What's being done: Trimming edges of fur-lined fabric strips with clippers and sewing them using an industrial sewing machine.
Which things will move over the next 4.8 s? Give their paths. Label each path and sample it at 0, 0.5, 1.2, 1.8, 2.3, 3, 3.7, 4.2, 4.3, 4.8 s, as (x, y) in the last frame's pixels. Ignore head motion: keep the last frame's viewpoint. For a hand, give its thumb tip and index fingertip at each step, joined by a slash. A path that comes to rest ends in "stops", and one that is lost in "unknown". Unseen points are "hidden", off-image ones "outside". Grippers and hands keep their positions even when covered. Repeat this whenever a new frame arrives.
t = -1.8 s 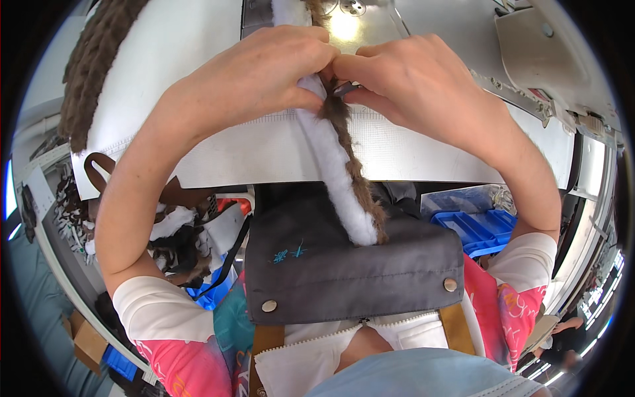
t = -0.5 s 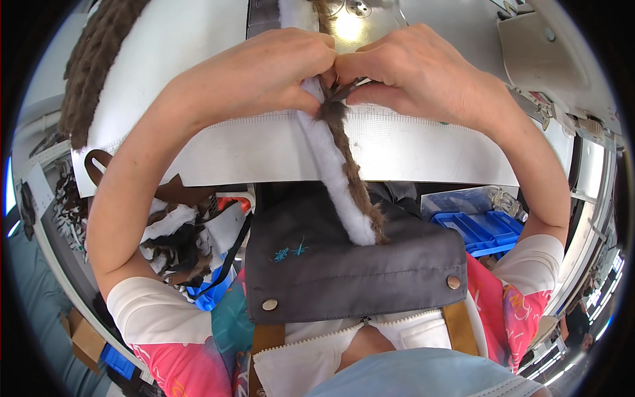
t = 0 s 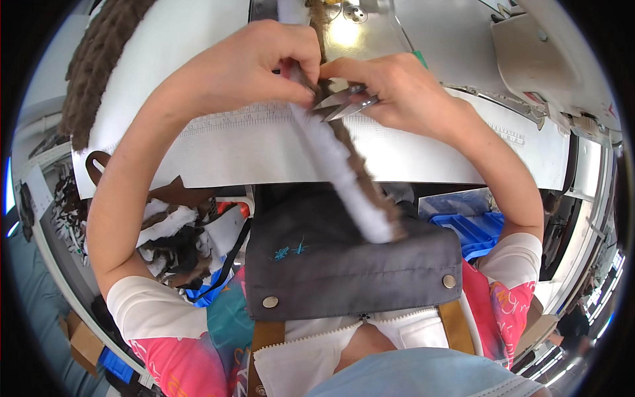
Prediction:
white and brown fur strip: (319, 124) (323, 104) (327, 117) (324, 118) (323, 120) (329, 106) (311, 128) (323, 136) (323, 134) (315, 120)
metal clippers: (349, 102) (342, 111) (352, 89) (344, 91) (348, 93) (360, 111) (387, 103) (505, 111) stops
left hand: (302, 96)/(298, 83) (296, 101)/(296, 83) (317, 101)/(319, 78) (318, 106)/(316, 84) (312, 108)/(315, 89) (289, 107)/(293, 92) (298, 130)/(309, 121) (295, 129)/(287, 93) (301, 127)/(293, 92) (310, 54)/(310, 24)
right hand: (353, 98)/(327, 78) (348, 99)/(340, 88) (366, 98)/(370, 80) (354, 99)/(341, 85) (358, 104)/(343, 87) (359, 111)/(351, 100) (384, 122)/(379, 96) (347, 211)/(372, 202) (333, 209)/(352, 213) (336, 206)/(350, 202)

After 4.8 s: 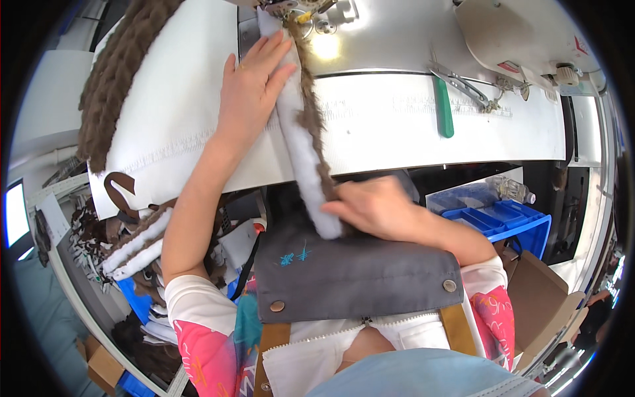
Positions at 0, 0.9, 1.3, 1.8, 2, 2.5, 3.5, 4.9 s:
white and brown fur strip: (301, 124) (298, 119) (295, 118) (295, 123) (297, 120) (300, 111) (293, 109) (293, 97)
green-handled awl: (442, 93) (325, 74) (308, 70) (348, 117) (346, 57) (341, 49) (350, 79) (323, 62)
left hand: (288, 69)/(285, 43) (278, 65)/(279, 49) (281, 71)/(280, 55) (286, 80)/(286, 62) (289, 81)/(289, 61) (292, 64)/(289, 45) (291, 92)/(289, 73) (290, 90)/(293, 73)
right hand: (331, 199)/(345, 195) (326, 88)/(330, 68) (313, 85)/(322, 79) (359, 120)/(348, 95) (354, 73)/(350, 54) (356, 64)/(346, 43) (360, 91)/(341, 64) (331, 77)/(324, 47)

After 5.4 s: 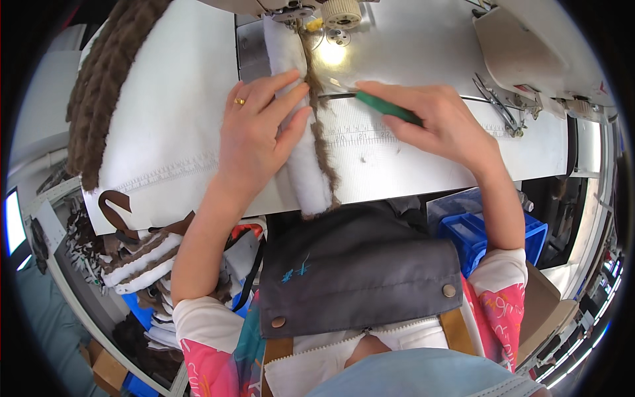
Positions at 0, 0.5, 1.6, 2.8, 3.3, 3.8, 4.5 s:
white and brown fur strip: (303, 114) (308, 103) (304, 102) (321, 92) (347, 73) (330, 47) (290, 32)
metal clippers: (500, 107) (500, 107) (500, 107) (500, 107) (505, 112) (334, 78) (308, 43)
green-handled awl: (373, 102) (352, 66) (357, 78) (443, 87) (474, 83) stops
left hand: (304, 112)/(306, 90) (303, 91)/(307, 68) (307, 90)/(305, 67) (296, 36)/(280, 32) (297, 36)/(282, 24) stops
right hand: (390, 118)/(366, 83) (372, 84)/(348, 55) (379, 87)/(355, 58) (450, 98)/(452, 78) (510, 123)/(514, 106) (373, 91)/(379, 69) (344, 56)/(345, 47)

